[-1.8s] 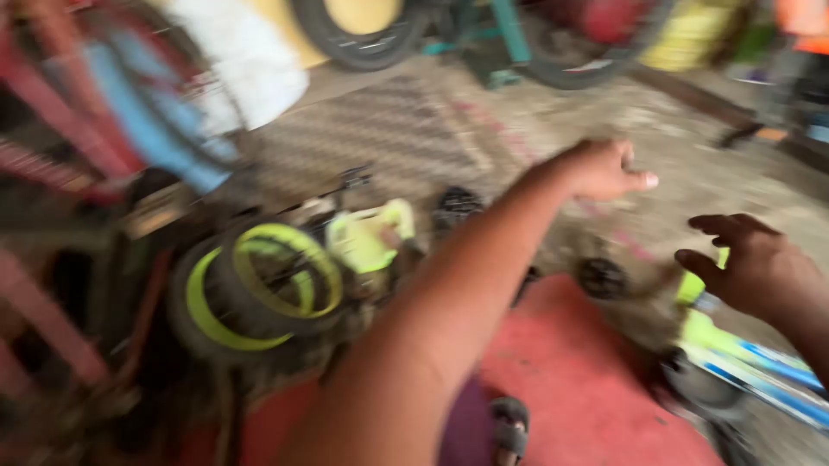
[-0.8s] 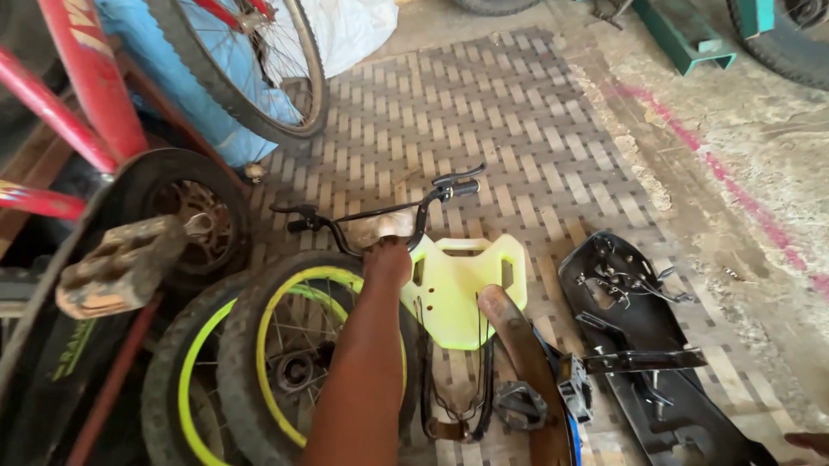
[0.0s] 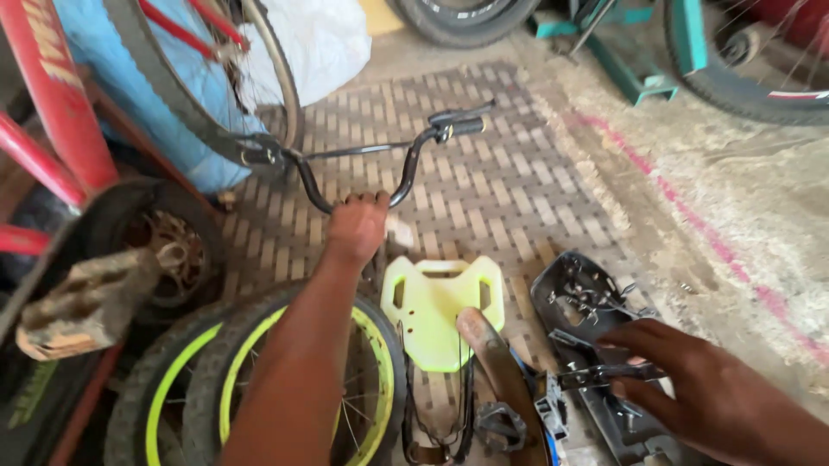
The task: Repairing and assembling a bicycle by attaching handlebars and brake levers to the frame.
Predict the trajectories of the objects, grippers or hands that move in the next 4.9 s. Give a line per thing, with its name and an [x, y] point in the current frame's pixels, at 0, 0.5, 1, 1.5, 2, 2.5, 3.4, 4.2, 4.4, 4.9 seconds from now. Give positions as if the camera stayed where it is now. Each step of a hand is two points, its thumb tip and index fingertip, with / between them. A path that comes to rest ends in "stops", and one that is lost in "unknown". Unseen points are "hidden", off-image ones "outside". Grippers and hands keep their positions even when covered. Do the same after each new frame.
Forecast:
black handlebar with brake levers: [360, 188] [580, 106] hidden hidden hidden hidden hidden hidden hidden hidden
left hand: [376, 215]/[378, 201] [573, 163]/[608, 118] unknown
right hand: [622, 386]/[611, 341] [783, 295]/[821, 206] unknown

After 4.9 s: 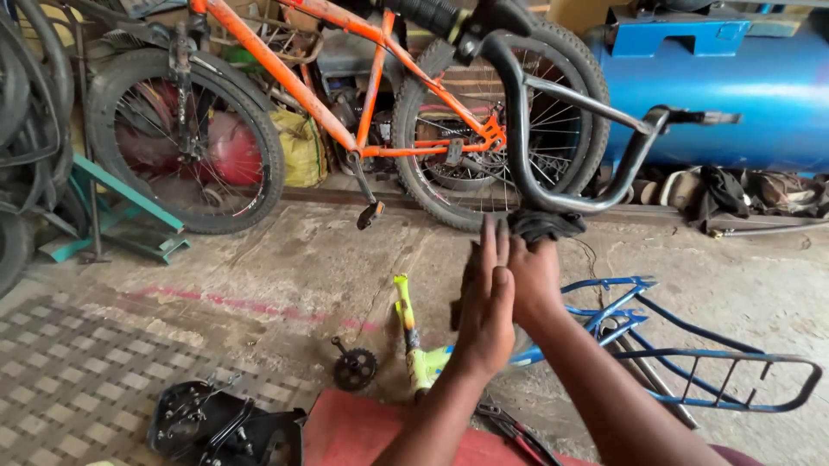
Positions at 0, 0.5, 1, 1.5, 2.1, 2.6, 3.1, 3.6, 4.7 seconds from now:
black handlebar with brake levers: [563, 197] [529, 207] [456, 247] [539, 283] [619, 236] [628, 223] [606, 224] [578, 222] [482, 218]
blue and neon yellow bicycle frame: [589, 330] [589, 330] [589, 330] [589, 330] [521, 337] [533, 304] [520, 281] [506, 269] [507, 226]
black cleaning rag: [541, 230] [511, 290] [618, 324] [681, 450] stops
left hand: [485, 263]/[473, 212] [464, 198]/[467, 180] [387, 206]/[396, 214] [469, 213]/[473, 226] [414, 391]/[431, 380] [441, 353]/[450, 335] [448, 311]/[450, 286] [432, 297]/[430, 275] [424, 247]/[416, 235]
right hand: [516, 235]/[517, 235] [514, 269]/[526, 268] [659, 310]/[656, 291] [557, 326]/[563, 255] [568, 237]/[572, 229] [578, 227]/[582, 224] [558, 227]/[563, 222] [535, 226]/[541, 219] [461, 233]/[464, 246]

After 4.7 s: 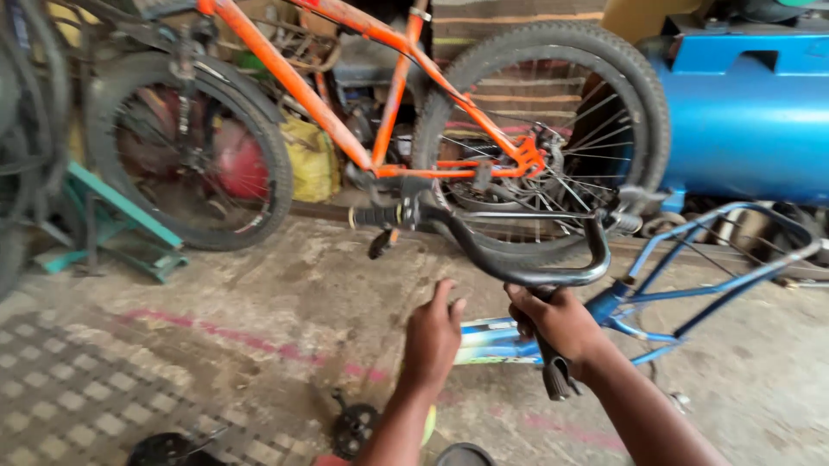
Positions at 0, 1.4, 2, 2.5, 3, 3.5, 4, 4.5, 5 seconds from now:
black handlebar with brake levers: [538, 274] [674, 258] [504, 346] [467, 344] [464, 345] [465, 344] [470, 354] [471, 352] [466, 358]
blue and neon yellow bicycle frame: [596, 317] [543, 348] [543, 335] [537, 332] [537, 331] [544, 328] [547, 331] [554, 326] [545, 326]
round tub with dark lid: [464, 457] [464, 457] [464, 457] [464, 457] outside [642, 415] [609, 417] [591, 427] [596, 417]
left hand: [461, 303]/[452, 286] [440, 310]/[429, 311] [429, 303]/[416, 308] [421, 285]/[409, 300] [419, 284]/[407, 301] [422, 282]/[417, 300] [427, 289]/[418, 310] stops
right hand: [511, 292]/[513, 307] [619, 284]/[615, 267] [481, 353]/[483, 359] [470, 383]/[474, 365] outside [667, 425]/[669, 441] [625, 437]/[636, 450] [677, 444]/[691, 451] [620, 422]/[632, 425]

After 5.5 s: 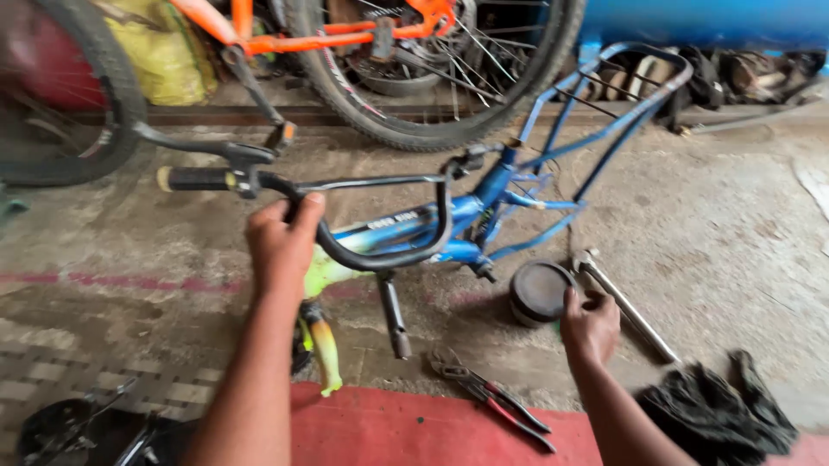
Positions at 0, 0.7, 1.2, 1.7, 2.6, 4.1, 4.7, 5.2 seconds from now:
black handlebar with brake levers: [378, 259] [395, 256] [392, 137] [395, 145] [376, 106] [320, 117] [314, 126] [311, 133]
blue and neon yellow bicycle frame: [464, 217] [477, 214] [448, 253] [484, 225] [468, 232] [463, 220] [459, 224] [466, 223]
round tub with dark lid: [540, 293] [516, 393] [516, 393] [516, 393] [516, 393] [516, 393] [516, 393] hidden
left hand: [318, 197]/[314, 221] [329, 199]/[325, 216] [340, 231]/[332, 210] [389, 225]/[348, 207] [368, 217]/[330, 197] [323, 208]/[323, 197] [322, 207]/[319, 195] [314, 209]/[314, 198]
right hand: [569, 293]/[586, 296] [432, 231]/[429, 238] [431, 114]/[434, 114] [386, 143]/[420, 139] [362, 143]/[362, 87] [319, 144]/[319, 87] [314, 149]/[310, 84] [313, 151]/[306, 87]

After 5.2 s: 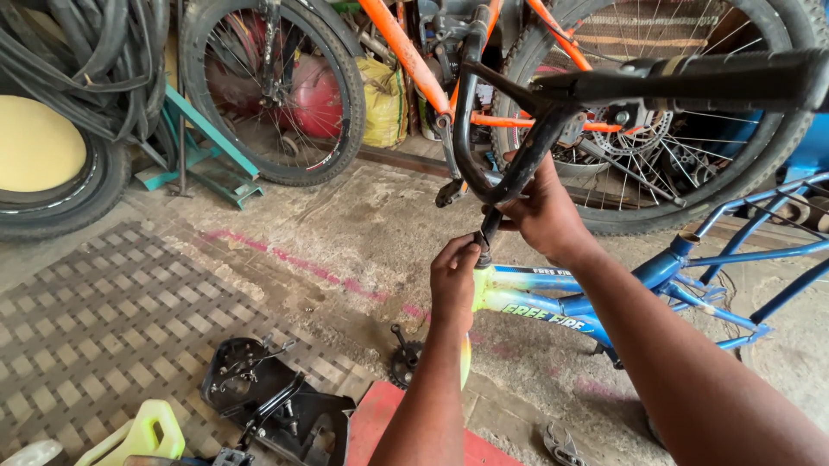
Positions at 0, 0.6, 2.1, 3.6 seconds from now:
black handlebar with brake levers: [499, 188] [492, 203] [482, 214] [478, 222]
right hand: [499, 203]/[510, 154] [494, 219]/[499, 176] [507, 202]/[501, 192] [511, 215]/[503, 206]

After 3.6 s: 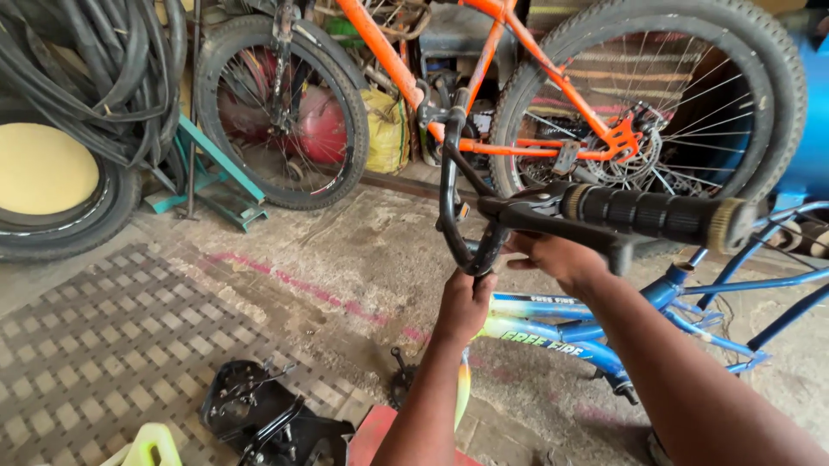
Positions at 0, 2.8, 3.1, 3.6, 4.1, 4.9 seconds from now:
black handlebar with brake levers: [479, 249] hidden hidden [449, 257] [485, 291] [485, 308]
blue and neon yellow bicycle frame: [602, 324] [658, 334] [628, 323] [596, 337] [627, 378] [608, 378]
small silver wrench: hidden outside outside outside [635, 216] hidden
left hand: [493, 276]/[489, 262] [632, 351]/[606, 347] [717, 328]/[682, 326] [577, 287]/[556, 290] [509, 315]/[499, 310] [482, 397]/[439, 360]
right hand: [511, 241]/[504, 232] outside outside outside [628, 263]/[621, 253] [502, 276]/[497, 286]

